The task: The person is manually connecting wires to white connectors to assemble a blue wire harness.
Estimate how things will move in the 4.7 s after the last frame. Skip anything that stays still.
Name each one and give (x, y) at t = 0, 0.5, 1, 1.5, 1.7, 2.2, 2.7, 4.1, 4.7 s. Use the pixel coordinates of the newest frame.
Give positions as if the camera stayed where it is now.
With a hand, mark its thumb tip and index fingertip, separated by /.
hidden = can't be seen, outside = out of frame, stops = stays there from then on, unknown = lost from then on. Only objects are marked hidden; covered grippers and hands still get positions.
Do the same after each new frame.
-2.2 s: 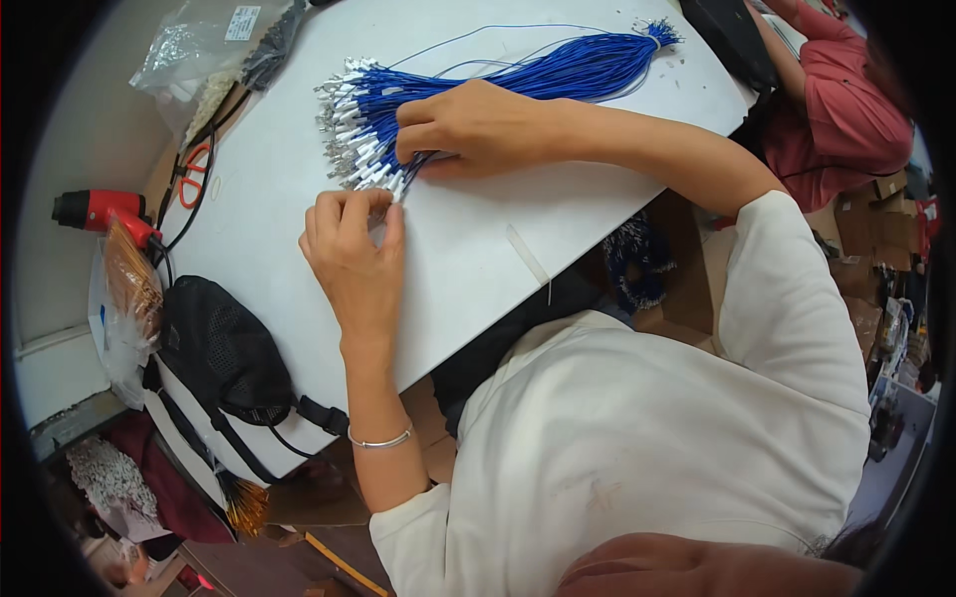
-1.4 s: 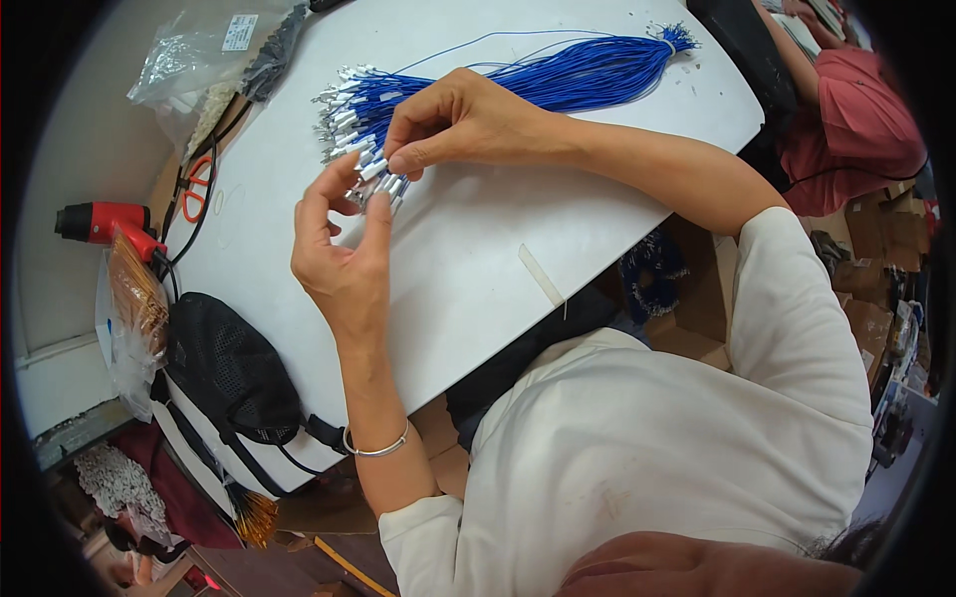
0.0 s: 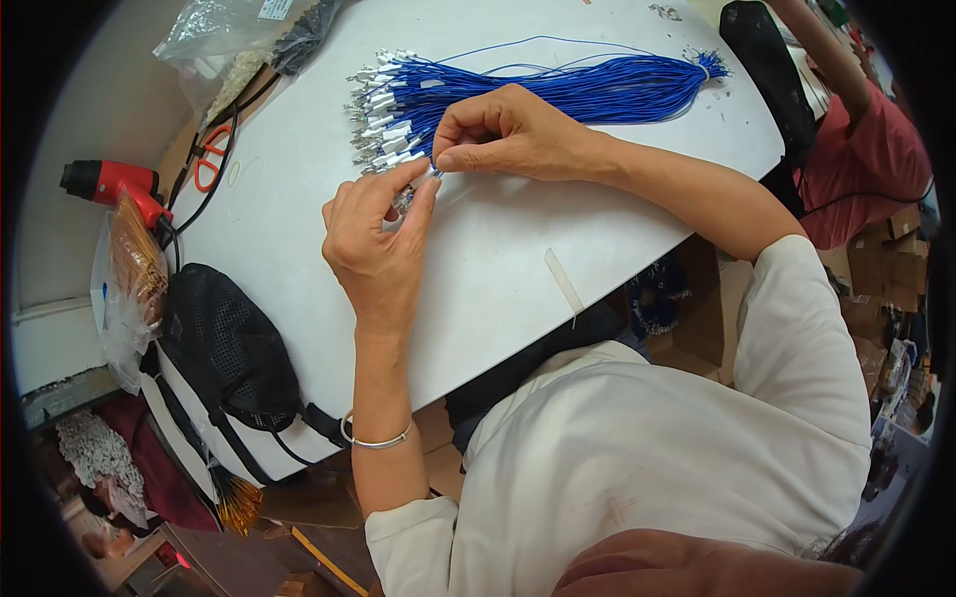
blue wire bundle with white connectors: (530, 90) (526, 91) (570, 81) (528, 110) (522, 109) (529, 101) stops
left hand: (429, 186)/(422, 174) (424, 192)/(419, 182) (412, 192)/(408, 180) (424, 197)/(420, 185) (428, 197)/(425, 185) (433, 197)/(429, 188) (427, 182)/(418, 170) (440, 207)/(433, 191) (436, 193)/(424, 173)
right hand: (441, 172)/(448, 172) (445, 173)/(451, 173) (441, 122)/(438, 119) outside outside outside outside (451, 187)/(465, 201) (446, 189)/(453, 203)

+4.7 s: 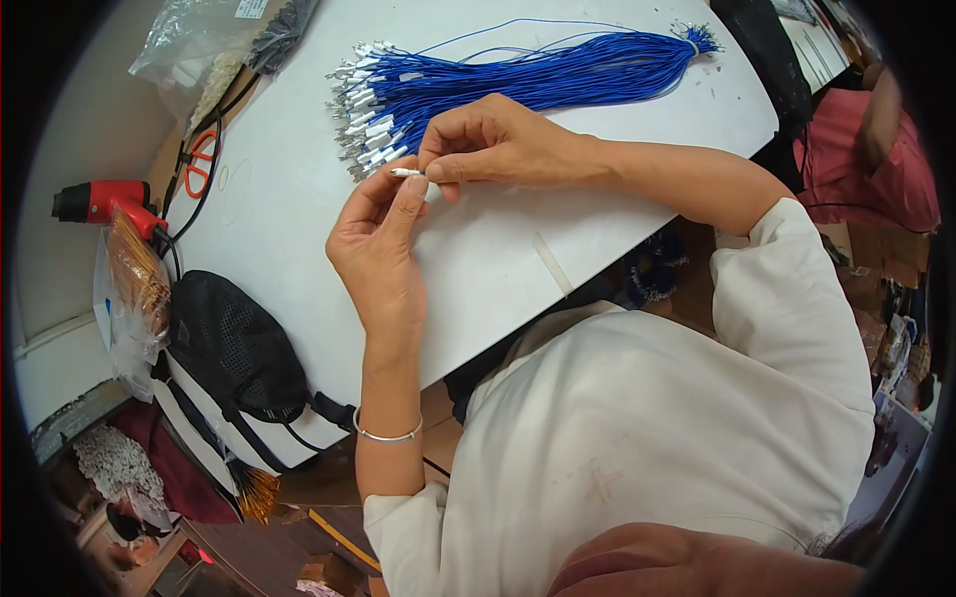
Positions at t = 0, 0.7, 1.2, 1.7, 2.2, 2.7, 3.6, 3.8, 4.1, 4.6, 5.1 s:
blue wire bundle with white connectors: (515, 82) (519, 87) (511, 90) (520, 89) (514, 98) (511, 113) (412, 278) (419, 276) (421, 281) stops
left hand: (423, 184)/(410, 164) (412, 187)/(410, 176) (407, 192)/(407, 182) (372, 190)/(385, 178) (334, 184)/(354, 175) (308, 180)/(326, 172) (393, 85)/(385, 80) (413, 79)/(418, 83) (422, 86)/(426, 91) (417, 89)/(419, 94) (415, 92)/(418, 92)
right hand: (431, 181)/(440, 193) (436, 190)/(451, 205) (438, 197)/(451, 210) (487, 64)/(476, 15) (497, 113)/(474, 68) (486, 128)/(482, 110) (458, 96)/(445, 89) (439, 73)/(425, 70) (438, 82)/(429, 84) stops

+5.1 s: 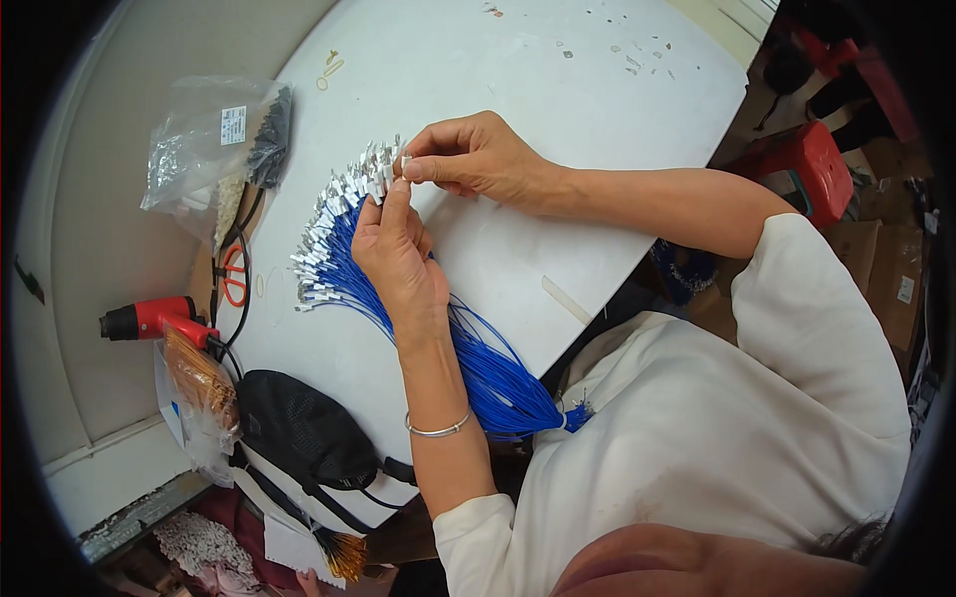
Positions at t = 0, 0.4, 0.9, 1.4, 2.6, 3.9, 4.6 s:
left hand: (396, 182)/(400, 179) (400, 178)/(402, 175) (376, 183)/(386, 177) (358, 192)/(376, 181) (374, 183)/(373, 179) (372, 183)/(377, 185) (375, 184)/(380, 185)
right hand: (408, 172)/(403, 176) (415, 159)/(407, 159) (331, 98)/(328, 110) (361, 145)/(360, 154) (376, 172)/(372, 175) (384, 157)/(382, 172) (387, 179)/(381, 179)

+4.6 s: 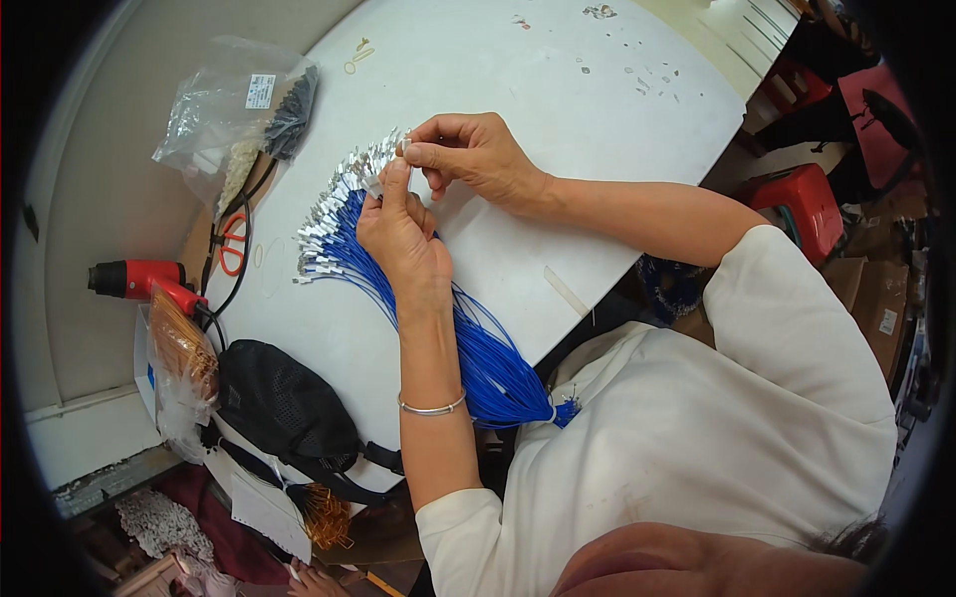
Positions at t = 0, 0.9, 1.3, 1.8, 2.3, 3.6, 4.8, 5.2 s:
left hand: (396, 162)/(399, 166) (406, 162)/(421, 160) (400, 163)/(407, 160) (401, 164)/(402, 160) (391, 162)/(405, 163) (405, 163)/(409, 167) (413, 163)/(404, 156) (405, 164)/(411, 163)
right hand: (411, 157)/(403, 158) (411, 156)/(403, 156) (410, 151)/(403, 154) (423, 130)/(415, 136) (420, 131)/(412, 133) (417, 138)/(415, 140) (417, 146)/(423, 155) (417, 139)/(421, 145)

